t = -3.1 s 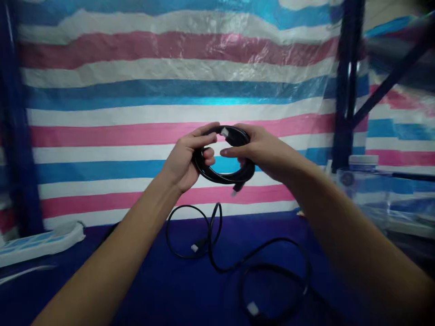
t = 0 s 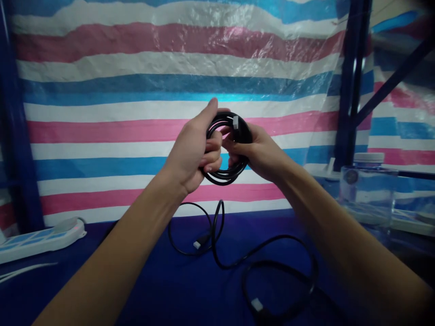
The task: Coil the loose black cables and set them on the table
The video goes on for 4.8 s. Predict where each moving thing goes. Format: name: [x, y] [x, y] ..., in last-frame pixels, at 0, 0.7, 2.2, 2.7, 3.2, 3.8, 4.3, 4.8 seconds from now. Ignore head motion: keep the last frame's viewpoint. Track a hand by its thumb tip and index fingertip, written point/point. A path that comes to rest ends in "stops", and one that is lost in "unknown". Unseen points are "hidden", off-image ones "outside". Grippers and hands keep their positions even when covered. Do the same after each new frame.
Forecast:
black HDMI cable: [224, 149] [222, 142] [215, 172] [228, 175] [224, 167] [231, 158] [239, 168] [238, 181]
left hand: [219, 96]/[234, 114] [209, 104]/[212, 115] [216, 142]/[214, 144] [213, 109]/[223, 145] [237, 139]/[230, 136] [227, 132]/[221, 136] [231, 147]/[222, 141] [234, 178]/[239, 169]
right hand: [222, 144]/[222, 134] [218, 130]/[222, 132] [204, 158]/[207, 150] [213, 158]/[209, 148] [218, 150]/[219, 149] [228, 150]/[224, 142] [231, 153]/[226, 149] [229, 166]/[221, 153]

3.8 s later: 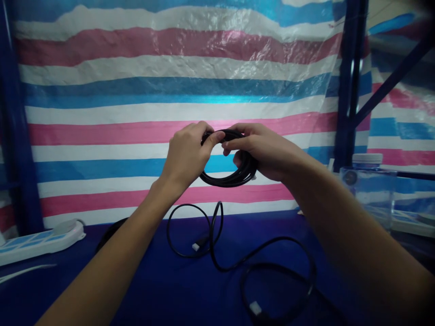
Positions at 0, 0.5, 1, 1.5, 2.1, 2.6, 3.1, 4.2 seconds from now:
black HDMI cable: [228, 159] [236, 170] [230, 183] [216, 166] [220, 184] [203, 189] [122, 202] [127, 225]
left hand: [224, 134]/[218, 138] [228, 148]/[220, 142] [231, 179]/[236, 170] [220, 157]/[218, 153] [227, 172]/[229, 166] [208, 177]/[210, 169] [131, 192]/[136, 187] [137, 215]/[145, 205]
right hand: [225, 152]/[221, 143] [228, 155]/[223, 150] [225, 168]/[218, 155] [231, 158]/[223, 145] [228, 168]/[224, 159] [235, 151]/[231, 144] [227, 153]/[224, 149] [227, 157]/[225, 156]

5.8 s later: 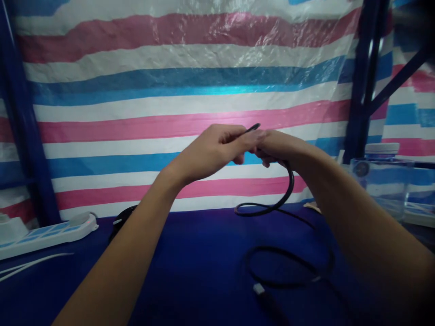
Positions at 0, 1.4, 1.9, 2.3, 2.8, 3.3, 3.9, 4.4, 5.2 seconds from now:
black HDMI cable: [282, 208] [258, 184] [261, 185] [249, 196] [250, 195] [256, 192] [251, 185] [255, 183] [248, 202]
left hand: [262, 130]/[255, 155] [229, 182]/[251, 186] [247, 154]/[242, 162] [198, 128]/[199, 126] [196, 136]/[204, 132] [202, 141]/[210, 130] [210, 131]/[208, 130] [221, 129]/[224, 125] [220, 148]/[229, 145]
right hand: [241, 146]/[253, 153] [250, 113]/[248, 122] [242, 116]/[242, 123] [211, 122]/[223, 144] [223, 128]/[220, 140] [228, 125]/[236, 133] [220, 128]/[231, 141] [243, 112]/[242, 117] [212, 148]/[228, 159]

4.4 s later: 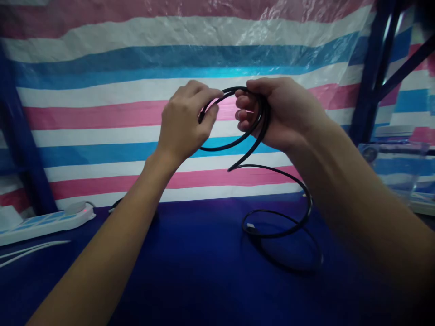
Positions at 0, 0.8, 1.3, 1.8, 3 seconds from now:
black HDMI cable: [257, 163] [250, 184] [242, 176] [218, 167] [286, 165]
left hand: [220, 108]/[224, 104] [219, 131]/[229, 128] [213, 126]/[217, 113] [202, 113]/[201, 116] [245, 163]/[243, 164]
right hand: [245, 88]/[244, 92] [211, 128]/[227, 139] [208, 94]/[219, 128] [191, 94]/[202, 98] [270, 93]/[251, 95]

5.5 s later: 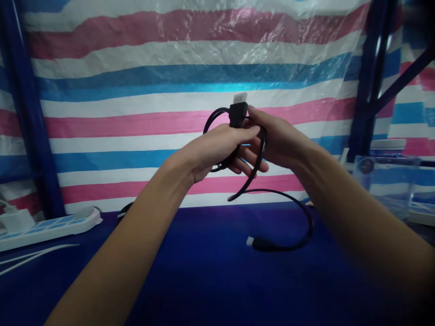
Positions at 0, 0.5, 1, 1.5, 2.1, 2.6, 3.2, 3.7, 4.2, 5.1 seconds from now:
black HDMI cable: [251, 172] [217, 143] [219, 131] [205, 133] [189, 78] [224, 107] [232, 127] [242, 105] [226, 107] [221, 130]
left hand: [267, 134]/[264, 150] [237, 128]/[227, 140] [231, 110]/[233, 124] [213, 104]/[212, 118] [230, 55]/[238, 96] [251, 77]/[260, 122] [232, 105]/[234, 137] [210, 56]/[250, 88] [204, 67]/[248, 91] [202, 101]/[214, 120]

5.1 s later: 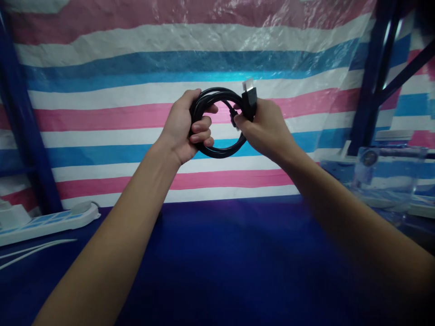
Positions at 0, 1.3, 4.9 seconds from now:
black HDMI cable: [221, 120] [224, 116] [233, 109]
left hand: [201, 88]/[213, 108] [216, 76]/[210, 90] [262, 104]/[270, 136]
right hand: [239, 116]/[238, 122] [231, 106]/[230, 104] [232, 130]/[231, 119]

